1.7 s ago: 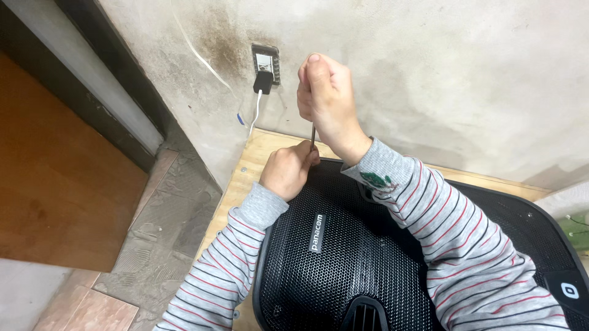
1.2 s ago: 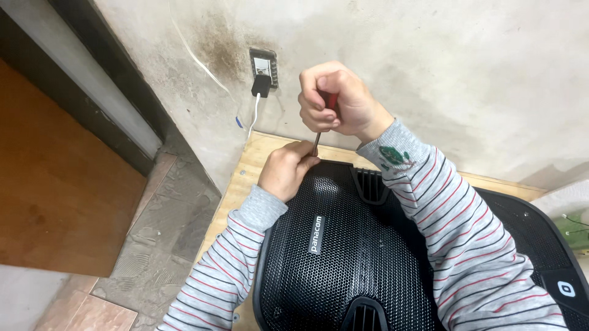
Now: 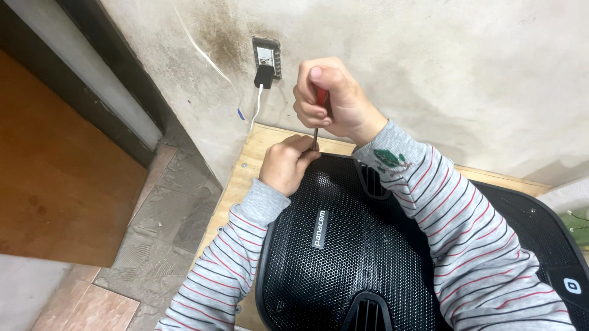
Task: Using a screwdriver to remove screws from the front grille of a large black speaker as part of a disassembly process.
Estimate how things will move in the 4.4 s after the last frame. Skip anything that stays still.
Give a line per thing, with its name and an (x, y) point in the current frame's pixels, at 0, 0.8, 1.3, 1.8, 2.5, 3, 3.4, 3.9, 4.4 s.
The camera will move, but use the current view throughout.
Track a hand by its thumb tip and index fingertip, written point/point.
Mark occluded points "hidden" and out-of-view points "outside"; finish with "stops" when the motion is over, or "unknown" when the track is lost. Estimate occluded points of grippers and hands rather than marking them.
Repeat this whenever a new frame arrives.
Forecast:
red-handled screwdriver: (319, 110) (319, 112) (327, 105) (369, 99) (441, 202) (409, 125) (331, 94) (321, 94) (320, 97)
left hand: (320, 153)/(314, 151) (319, 153)/(314, 154) (320, 150)/(316, 148) (319, 148)/(314, 150) (313, 183)/(310, 169) (307, 178)/(306, 171) (296, 168)/(305, 146) (306, 154)/(303, 162) (306, 155)/(304, 163)
right hand: (310, 73)/(315, 100) (324, 55)/(322, 86) (330, 45)/(331, 74) (394, 16)/(384, 61) (397, 188)/(407, 196) (397, 91)/(399, 85) (334, 38)/(332, 48) (320, 38)/(316, 50) (316, 44)/(312, 57)

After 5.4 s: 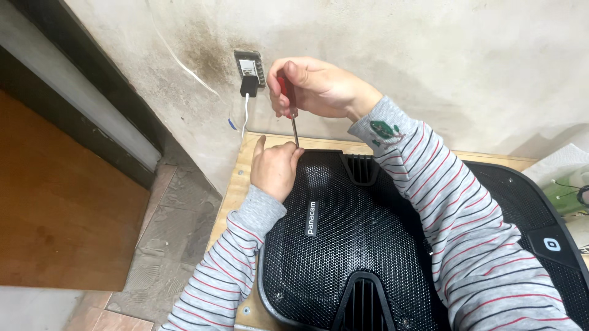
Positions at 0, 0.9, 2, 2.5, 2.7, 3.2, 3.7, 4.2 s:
right hand: (286, 67)/(278, 93) (283, 72)/(291, 87) (277, 60)/(285, 70) (290, 55)/(287, 65) (261, 62)/(263, 75) (255, 70)/(285, 82) (274, 46)/(283, 79) (285, 78)/(287, 95)

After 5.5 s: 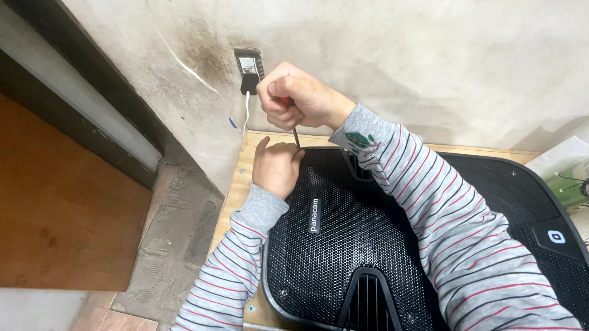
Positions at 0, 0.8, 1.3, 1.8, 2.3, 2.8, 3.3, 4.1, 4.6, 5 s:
red-handled screwdriver: (292, 118) (291, 108) (295, 107) (299, 107) (289, 110) (294, 107) (293, 107) (299, 110) (299, 104) (292, 107)
right hand: (269, 92)/(284, 107) (271, 54)/(281, 78) (274, 62)/(293, 80) (286, 48)/(298, 76) (257, 71)/(280, 92) (281, 50)/(287, 92) (278, 56)/(287, 80) (284, 79)/(295, 90) (287, 51)/(293, 70) (271, 65)/(281, 79)

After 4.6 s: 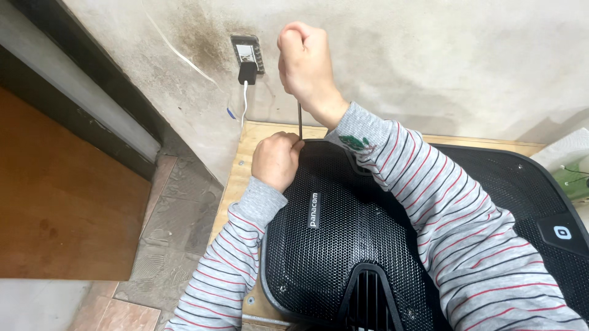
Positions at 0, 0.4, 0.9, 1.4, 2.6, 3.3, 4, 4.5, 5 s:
red-handled screwdriver: (299, 92) (292, 95) (292, 97) (291, 96) (322, 97) (393, 139) (380, 153) (392, 148) (421, 312)
left hand: (302, 143)/(295, 149) (302, 144)/(292, 152) (301, 144)/(292, 151) (302, 144)/(293, 150) (293, 155)/(304, 147) (274, 133)/(286, 125) (253, 245)/(254, 234) (252, 234)/(253, 231) (281, 283)/(284, 280)
right hand: (287, 35)/(293, 55) (269, 50)/(280, 65) (271, 57)/(281, 71) (262, 43)/(283, 64) (292, 36)/(316, 67) (303, 170)/(329, 172) (309, 184)/(329, 180) (321, 177)/(345, 177) (372, 313)/(392, 289)

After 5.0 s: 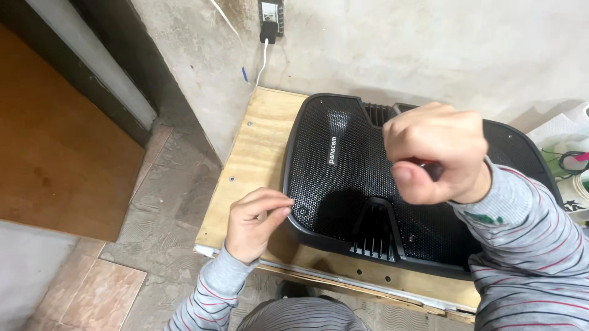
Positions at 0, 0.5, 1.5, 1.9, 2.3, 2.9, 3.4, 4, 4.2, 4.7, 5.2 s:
red-handled screwdriver: (429, 168) (414, 129) (396, 146) (384, 144) (397, 142) (405, 133) (447, 120) (489, 110) (490, 112) (437, 130) (421, 143)
left hand: (291, 207)/(293, 204) (301, 209)/(303, 202) (264, 191)/(272, 198) (291, 206)/(274, 185) (292, 204)/(274, 185) (295, 202)/(277, 183) (294, 200)/(277, 177) (269, 202)/(291, 192) (289, 199)/(301, 188) (299, 205)/(299, 199) (300, 207)/(302, 205)
right hand: (394, 160)/(403, 167) (381, 118)/(388, 143) (364, 136)/(373, 151) (353, 136)/(363, 148) (362, 132)/(371, 145) (369, 124)/(376, 137) (412, 105)/(420, 125) (539, 118)/(497, 124) (539, 120)/(501, 126) (452, 132)/(441, 145) (421, 146)/(422, 160)

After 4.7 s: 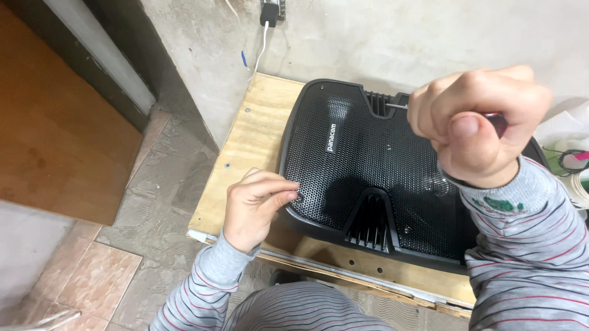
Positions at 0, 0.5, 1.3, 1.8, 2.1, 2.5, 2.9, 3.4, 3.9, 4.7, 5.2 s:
red-handled screwdriver: (446, 115) (428, 128) (354, 137) (327, 159) (320, 161) (301, 157) (294, 155) (307, 152) (303, 150) (306, 159) (323, 155)
left hand: (298, 193)/(298, 186) (299, 195)/(301, 193) (295, 198)/(298, 193) (296, 200)/(297, 195) (295, 200)/(297, 195) (293, 200)/(296, 195) (294, 200)/(297, 194) (288, 203)/(297, 192) (284, 206)/(300, 184) (285, 201)/(298, 186) (296, 226)/(301, 188)
right hand: (463, 115)/(448, 133) (430, 130)/(427, 147) (383, 76)/(376, 117) (339, 112)/(343, 142) (331, 114)/(337, 144) (295, 126)/(308, 155) (295, 115)/(288, 148) (286, 157)/(312, 142) (322, 130)/(272, 113) (297, 156)/(276, 150) (326, 164)/(327, 140)

